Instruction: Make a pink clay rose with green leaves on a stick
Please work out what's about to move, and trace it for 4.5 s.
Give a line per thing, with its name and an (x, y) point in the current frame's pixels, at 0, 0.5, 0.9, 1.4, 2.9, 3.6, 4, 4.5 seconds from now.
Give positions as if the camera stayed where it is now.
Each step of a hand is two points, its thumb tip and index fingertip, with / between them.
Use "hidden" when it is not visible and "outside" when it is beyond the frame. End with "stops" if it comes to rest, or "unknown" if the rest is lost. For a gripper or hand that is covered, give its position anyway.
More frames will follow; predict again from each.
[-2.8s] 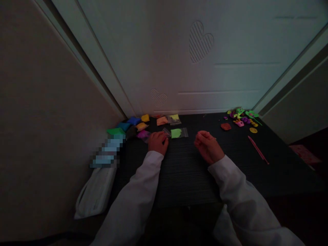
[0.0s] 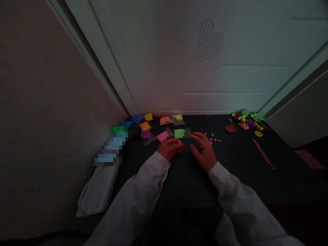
small piece of pink clay: (181, 145) (177, 144) (178, 141) (180, 142) (176, 142) (175, 142) (182, 147) hidden
left hand: (182, 145)/(180, 142) (175, 137)/(178, 144) (179, 142)/(177, 140) (179, 142)/(179, 140) (175, 137)/(175, 139) (174, 136)/(175, 141) (183, 149)/(181, 147) (185, 159)/(189, 155)
right hand: (192, 147)/(189, 136) (194, 144)/(190, 137) (194, 144)/(190, 138) (194, 144)/(191, 138) (195, 143)/(191, 139) (195, 143)/(191, 139) (195, 143)/(191, 140) (201, 139)/(196, 135)

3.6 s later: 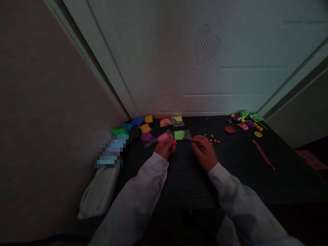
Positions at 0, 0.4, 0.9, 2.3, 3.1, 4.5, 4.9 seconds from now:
small piece of pink clay: (175, 143) (182, 149) hidden (184, 156) (185, 155) (184, 154) (183, 160)
left hand: (174, 138)/(175, 143) (183, 150)/(181, 148) (185, 161)/(189, 157) (172, 142)/(175, 142) stops
right hand: (195, 145)/(191, 141) (194, 145)/(191, 141) (201, 141)/(196, 137) (186, 172)/(183, 157) (187, 170)/(183, 155) (187, 157)/(187, 156) (187, 160)/(186, 160)

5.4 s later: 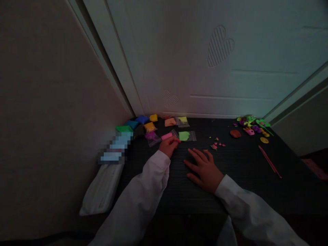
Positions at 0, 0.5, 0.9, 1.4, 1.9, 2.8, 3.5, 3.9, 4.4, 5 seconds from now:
small piece of pink clay: (188, 161) (188, 161) (188, 161) (190, 168) (190, 167) (190, 166) hidden hidden hidden hidden
left hand: (178, 142)/(181, 142) (178, 142)/(181, 142) (183, 146)/(184, 145) (184, 146)/(185, 146) (181, 141)/(182, 142) stops
right hand: (190, 176)/(185, 162) (191, 171)/(187, 159) (191, 163)/(190, 160) (193, 171)/(193, 169) (187, 157)/(190, 160) (191, 166)/(196, 167) (184, 168)/(191, 169) (185, 164)/(191, 166) (184, 164)/(191, 165) (181, 168)/(188, 167)

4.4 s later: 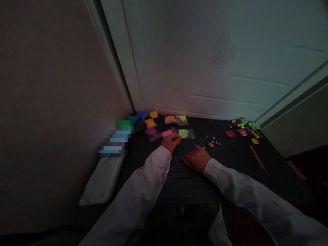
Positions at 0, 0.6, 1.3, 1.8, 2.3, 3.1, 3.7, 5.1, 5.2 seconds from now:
right hand: (183, 160)/(189, 161) (180, 163)/(186, 164) (182, 156)/(188, 158) (182, 155)/(188, 157) (186, 164)/(190, 163) (185, 157)/(190, 159) (187, 155)/(191, 157) (192, 158)/(197, 159) (190, 162)/(195, 161)

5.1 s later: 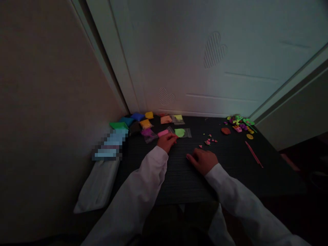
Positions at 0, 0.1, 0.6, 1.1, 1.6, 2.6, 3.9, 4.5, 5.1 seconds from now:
right hand: (190, 156)/(195, 157) (188, 160)/(193, 159) (191, 153)/(194, 155) (185, 151)/(189, 154) (184, 152)/(188, 154) (184, 152)/(188, 154) (184, 152)/(187, 154) (185, 150)/(188, 153) (190, 145)/(192, 149)

